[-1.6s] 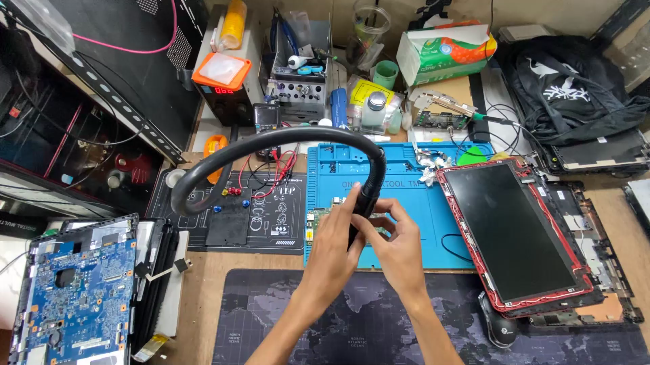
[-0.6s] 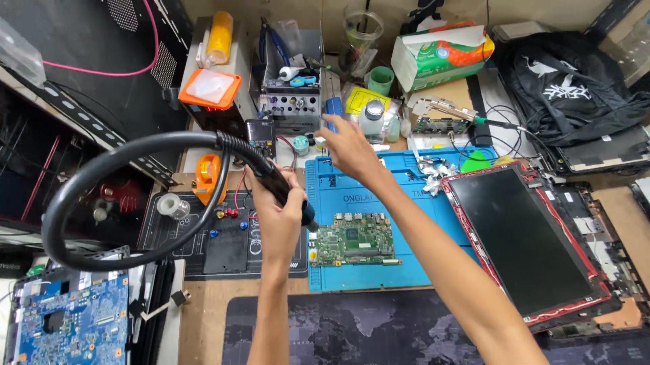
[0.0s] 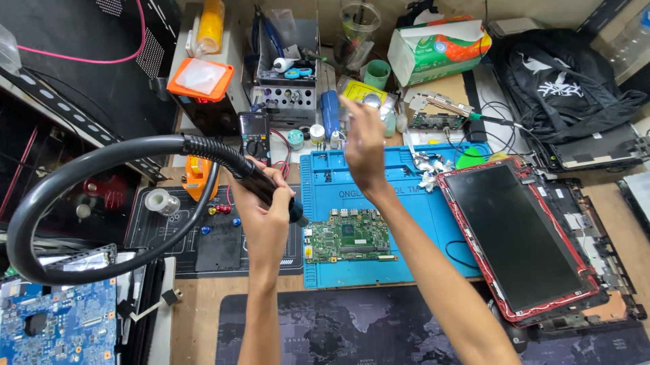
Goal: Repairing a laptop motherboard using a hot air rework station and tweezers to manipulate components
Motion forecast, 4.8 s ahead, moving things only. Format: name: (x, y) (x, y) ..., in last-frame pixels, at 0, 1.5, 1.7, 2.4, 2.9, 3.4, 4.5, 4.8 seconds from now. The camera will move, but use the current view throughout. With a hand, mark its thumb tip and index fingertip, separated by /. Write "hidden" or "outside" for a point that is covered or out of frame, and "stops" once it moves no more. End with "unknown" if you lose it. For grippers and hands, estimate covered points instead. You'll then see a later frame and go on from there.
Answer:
black hot air gun with hose: (261, 184) (133, 224) (145, 219) (130, 224) (215, 207) (282, 209) (279, 217) (278, 216)
black PCB holder plate with colored knobs: (220, 241) (220, 241) (220, 241) (245, 247) (406, 210) (427, 214) (425, 209) (421, 206)
metal tweezers: hidden hidden (239, 223) (351, 224) (460, 224) (473, 219) (468, 217) (465, 220)
left hand: (287, 188)/(263, 165) (170, 237)/(138, 204) (179, 234)/(147, 201) (169, 241)/(138, 211) (234, 204)/(206, 184) (298, 200)/(281, 194) (297, 209)/(281, 204) (296, 208)/(279, 203)
right hand: (353, 119)/(343, 96) (229, 214)/(228, 210) (227, 212)/(229, 210) (252, 232)/(263, 222) (428, 202)/(458, 213) (446, 208)/(469, 217) (447, 203)/(462, 216) (444, 202)/(458, 217)

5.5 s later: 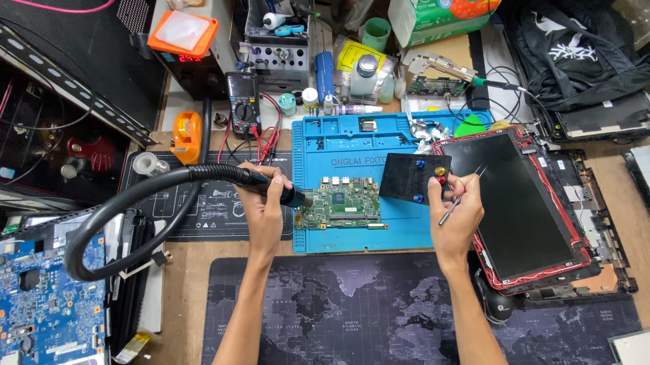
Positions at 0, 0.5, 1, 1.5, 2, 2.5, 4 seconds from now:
black hot air gun with hose: (264, 185) (255, 182) (252, 179) (245, 185) (242, 185) (233, 187) (226, 197)
green laptop motherboard: (339, 204) (339, 204) (339, 204) (339, 204) (339, 204) (334, 200) (311, 203)
black PCB holder plate with colored knobs: (412, 178) (413, 178) (407, 187) (388, 188) (387, 185) (385, 186) (367, 191)
metal tweezers: (458, 200) (459, 201) (454, 209) (422, 204) (411, 195) (407, 194) (396, 194)
left hand: (277, 176)/(261, 170) (269, 171)/(254, 167) (267, 171)/(249, 165) (262, 174)/(243, 171) (256, 173)/(236, 171) (246, 174)/(222, 173) (243, 183)/(219, 185)
right hand: (439, 182)/(453, 199) (437, 182)/(453, 200) (433, 190)/(449, 205) (403, 185)/(419, 192) (380, 185)/(411, 184) (371, 194)/(402, 184) (375, 180)/(390, 187)

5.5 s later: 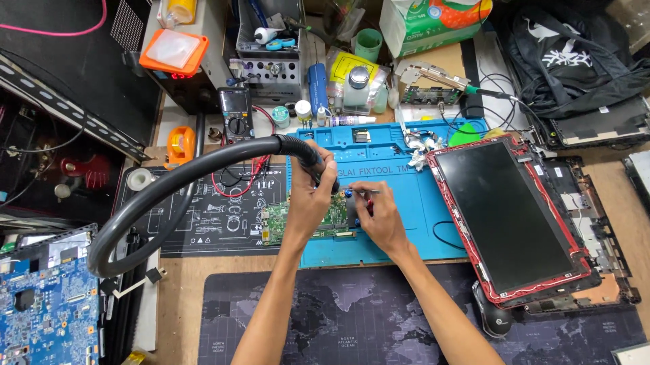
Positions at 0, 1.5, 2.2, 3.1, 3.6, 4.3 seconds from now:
black hot air gun with hose: (319, 168) (334, 165) (327, 166) (322, 166) (331, 168) (330, 166)
metal tweezers: (362, 191) (386, 187) stops
left hand: (332, 161)/(329, 162) (350, 165)/(349, 158) (345, 169)/(342, 160) (338, 164)/(333, 163) (348, 172)/(345, 169) (346, 168)/(344, 166)
right hand: (357, 194)/(354, 188) (373, 189)/(377, 185) (377, 188)/(377, 185) stops

